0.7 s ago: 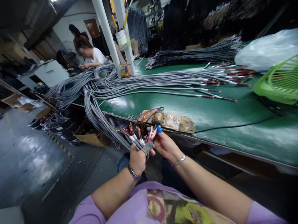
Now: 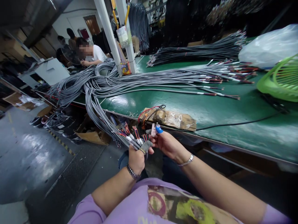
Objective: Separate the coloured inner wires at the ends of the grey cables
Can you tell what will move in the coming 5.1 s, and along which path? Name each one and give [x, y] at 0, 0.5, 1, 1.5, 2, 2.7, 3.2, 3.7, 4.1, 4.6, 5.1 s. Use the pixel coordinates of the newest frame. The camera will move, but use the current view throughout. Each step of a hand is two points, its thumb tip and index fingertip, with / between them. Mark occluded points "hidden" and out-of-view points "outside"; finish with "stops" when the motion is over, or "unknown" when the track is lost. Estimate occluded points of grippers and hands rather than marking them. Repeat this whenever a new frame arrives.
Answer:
bundle of grey cables: [134, 142] [135, 145] [133, 142] [135, 140] [134, 143] [140, 165] [141, 164] [137, 153] [135, 147] [133, 147] [137, 150]
left hand: [150, 141]/[152, 148] [150, 145]/[151, 153] [149, 139]/[150, 145] [150, 139]/[151, 146] [150, 143]/[152, 149] [160, 172]/[154, 177] [158, 169]/[158, 168] [153, 156]/[152, 164] [150, 149]/[151, 155] [147, 146]/[149, 155] [153, 153]/[153, 162]
right hand: [156, 128]/[152, 135] [151, 142]/[153, 146] [158, 124]/[153, 130] [159, 121]/[153, 128] [162, 126]/[157, 133] [151, 161]/[150, 159] [154, 161]/[158, 163] [150, 152]/[153, 153] [150, 147]/[154, 149] [149, 145]/[151, 147] [146, 149]/[149, 153]

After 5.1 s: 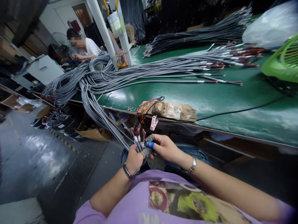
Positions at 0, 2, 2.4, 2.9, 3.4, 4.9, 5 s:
bundle of grey cables: [137, 144] [138, 131] [136, 133] [137, 128] [139, 127] [136, 133] [135, 135]
left hand: [153, 147]/[153, 155] [154, 139]/[151, 143] [152, 144]/[148, 148] [150, 137]/[149, 141] [152, 137]/[149, 140] [154, 138]/[152, 143] [154, 140]/[151, 147]
right hand: [145, 144]/[149, 147] [160, 115]/[151, 124] [155, 120]/[152, 125] [157, 119]/[152, 125] stops

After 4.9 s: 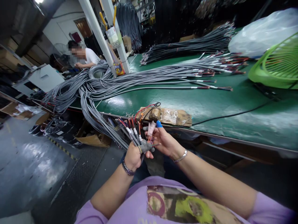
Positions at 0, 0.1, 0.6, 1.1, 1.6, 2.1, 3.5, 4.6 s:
bundle of grey cables: [134, 139] [133, 141] [133, 139] [134, 137] [135, 137] [133, 141] [132, 140] [131, 146]
right hand: [155, 121]/[148, 130] [154, 123]/[149, 130] [154, 125]/[149, 130] [153, 125]/[149, 129] [153, 125]/[148, 129] [155, 123]/[149, 128] [155, 122]/[149, 129] [153, 135]/[150, 142]

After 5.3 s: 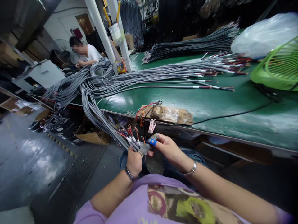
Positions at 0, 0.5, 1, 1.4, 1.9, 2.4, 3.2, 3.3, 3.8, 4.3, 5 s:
bundle of grey cables: [133, 144] [130, 143] [135, 138] [137, 138] [137, 144] [134, 143] [136, 136] [136, 137] [132, 140] [134, 138] [140, 148]
left hand: [149, 144]/[151, 153] [145, 142]/[147, 149] [152, 139]/[152, 147] [153, 137]/[153, 148] [153, 145]/[155, 154] [150, 143]/[152, 153] [153, 137]/[152, 146] [152, 138]/[152, 147] [147, 139]/[149, 147] [149, 136]/[150, 145] [154, 150]/[154, 159]
right hand: [148, 140]/[152, 143] [157, 133]/[158, 137] [156, 122]/[152, 131] [157, 119]/[150, 129] [152, 142]/[154, 144] [151, 141]/[154, 146] [155, 120]/[151, 126] [156, 119]/[152, 126] [155, 122]/[151, 127] [155, 120]/[150, 126] [149, 146]/[151, 148]

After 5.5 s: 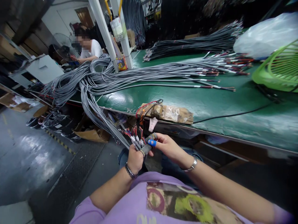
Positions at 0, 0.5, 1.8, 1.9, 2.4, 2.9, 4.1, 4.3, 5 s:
bundle of grey cables: [136, 144] [137, 143] [131, 138] [132, 138] [136, 134] [134, 138] [136, 135] [135, 137] [135, 134]
left hand: [151, 144]/[153, 153] [152, 145]/[153, 154] [147, 138]/[148, 144] [149, 137]/[149, 143] [153, 136]/[153, 142] [152, 138]/[152, 147] [153, 135]/[153, 144] [151, 137]/[152, 146] [151, 134]/[151, 144]
right hand: [149, 142]/[150, 143] [146, 140]/[150, 143] [156, 121]/[152, 130] [155, 121]/[152, 129] [157, 118]/[151, 125] [155, 120]/[151, 126] [157, 118]/[151, 124] [159, 117]/[151, 124] [157, 120]/[153, 128]

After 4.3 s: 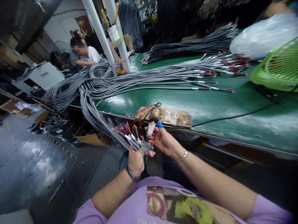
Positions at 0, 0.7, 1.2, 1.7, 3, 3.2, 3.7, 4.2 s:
bundle of grey cables: [133, 142] [133, 139] [134, 138] [131, 143] [135, 149] [137, 150] [128, 145] [132, 142]
left hand: [150, 142]/[151, 151] [149, 139]/[149, 149] [151, 139]/[150, 148] [146, 142]/[148, 151] [150, 147]/[152, 157] [153, 152]/[153, 161] [144, 143]/[146, 152] [148, 141]/[150, 150]
right hand: [157, 121]/[150, 128] [155, 124]/[151, 133] [155, 121]/[149, 129] [152, 125]/[149, 129] [151, 146]/[153, 148] [149, 149]/[152, 151] [149, 147]/[152, 148] [152, 128]/[150, 133]

